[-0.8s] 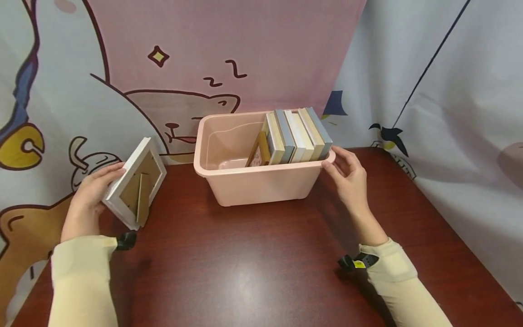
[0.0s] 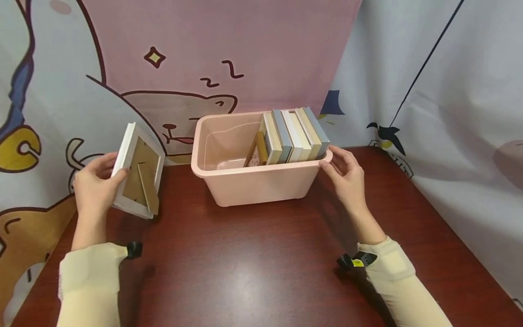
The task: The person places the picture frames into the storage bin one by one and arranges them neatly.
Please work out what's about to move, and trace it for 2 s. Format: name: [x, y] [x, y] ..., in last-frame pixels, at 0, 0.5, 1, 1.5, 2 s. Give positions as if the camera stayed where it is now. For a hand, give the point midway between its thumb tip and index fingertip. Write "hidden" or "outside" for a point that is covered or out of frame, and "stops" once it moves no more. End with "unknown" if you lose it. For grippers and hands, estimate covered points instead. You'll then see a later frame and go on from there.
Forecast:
white picture frame: [139, 171] [137, 119] [196, 107] [234, 112] hidden
left hand: [125, 160] [125, 128] [197, 123] [243, 118] unknown

